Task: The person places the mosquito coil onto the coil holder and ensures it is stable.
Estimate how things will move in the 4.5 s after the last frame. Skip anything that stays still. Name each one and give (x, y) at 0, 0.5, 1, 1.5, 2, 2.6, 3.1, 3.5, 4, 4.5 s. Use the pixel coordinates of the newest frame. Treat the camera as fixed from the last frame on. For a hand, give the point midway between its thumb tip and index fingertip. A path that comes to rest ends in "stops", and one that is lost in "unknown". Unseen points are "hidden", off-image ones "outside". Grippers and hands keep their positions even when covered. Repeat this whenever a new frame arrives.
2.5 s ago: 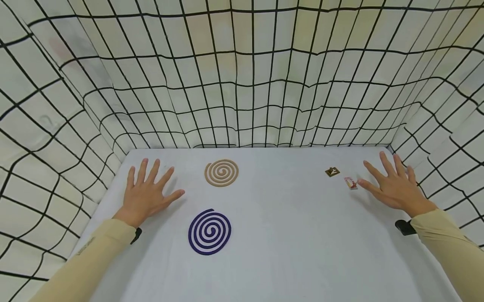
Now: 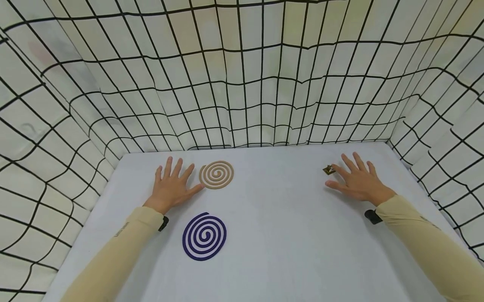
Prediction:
dark brass coil holder: (329, 169) (329, 169) (329, 169) (324, 170) (321, 171) (318, 172) (314, 172) (312, 172) (306, 173) (304, 173)
left hand: (189, 175) (191, 175) (194, 175) (197, 175) (197, 175) (200, 175) (204, 174) stops
right hand: (319, 174) (316, 177) (312, 178) (310, 178) (309, 179) (306, 181) (302, 182) (299, 182) (294, 184) (295, 184)

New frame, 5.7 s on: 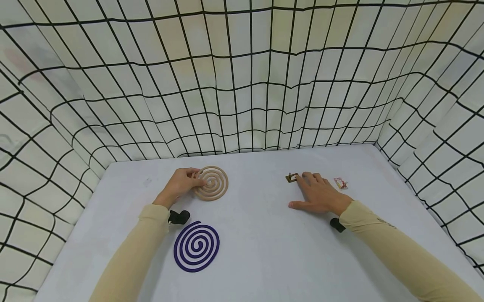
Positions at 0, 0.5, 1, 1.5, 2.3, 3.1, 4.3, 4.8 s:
tan spiral mosquito coil: (211, 183) (213, 182) (213, 182) (213, 181) (220, 180) (227, 180) (236, 180) (242, 180)
dark brass coil holder: (292, 178) (290, 178) (288, 178) (284, 177) (279, 178) stops
left hand: (196, 176) (199, 174) (201, 173) (201, 172) (208, 172) (215, 170) (225, 170) (231, 170)
right hand: (284, 189) (281, 190) (279, 189) (275, 188) (269, 188) stops

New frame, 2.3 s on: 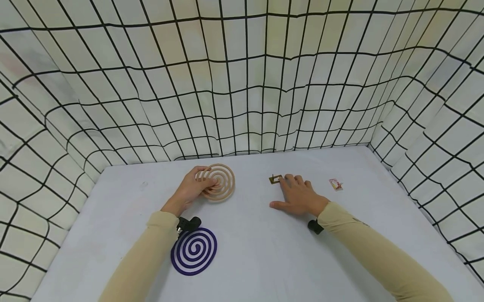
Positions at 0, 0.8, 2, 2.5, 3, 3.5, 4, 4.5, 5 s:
tan spiral mosquito coil: (217, 182) (224, 182) (233, 182) (239, 182) (242, 181) (246, 181) (248, 180) (251, 180) (253, 180)
left hand: (205, 174) (212, 173) (222, 172) (228, 172) (232, 171) (235, 170) (237, 170) (240, 169) (243, 169)

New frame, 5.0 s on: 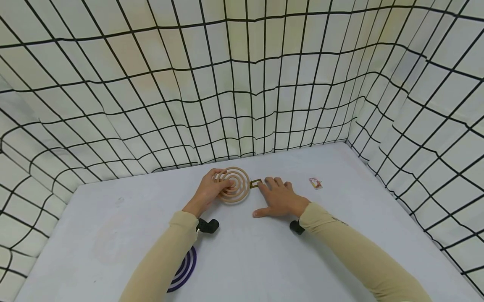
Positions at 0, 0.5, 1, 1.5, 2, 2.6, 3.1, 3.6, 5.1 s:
tan spiral mosquito coil: (232, 185) (236, 185) (239, 183) (243, 182) (245, 181) (247, 181) stops
left hand: (221, 175) (224, 175) (228, 174) (231, 173) (233, 172) (235, 172) stops

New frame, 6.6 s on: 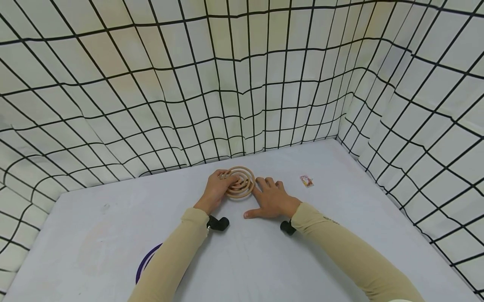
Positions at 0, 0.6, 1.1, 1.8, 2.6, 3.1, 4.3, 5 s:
left hand: (226, 173) (226, 173) (226, 174) (227, 175) (225, 175) (219, 177) (200, 182) (187, 188)

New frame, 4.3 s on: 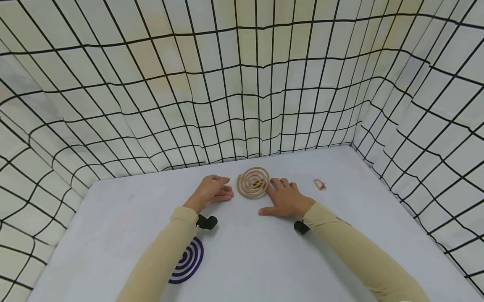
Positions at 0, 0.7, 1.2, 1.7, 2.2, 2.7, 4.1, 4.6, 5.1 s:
left hand: (218, 179) (206, 183) (201, 188) (192, 191) (180, 201) (176, 215) (162, 236) (164, 241) (165, 242)
right hand: (252, 196) (259, 193) (270, 186) (287, 181) (306, 177) (317, 180) (309, 191) stops

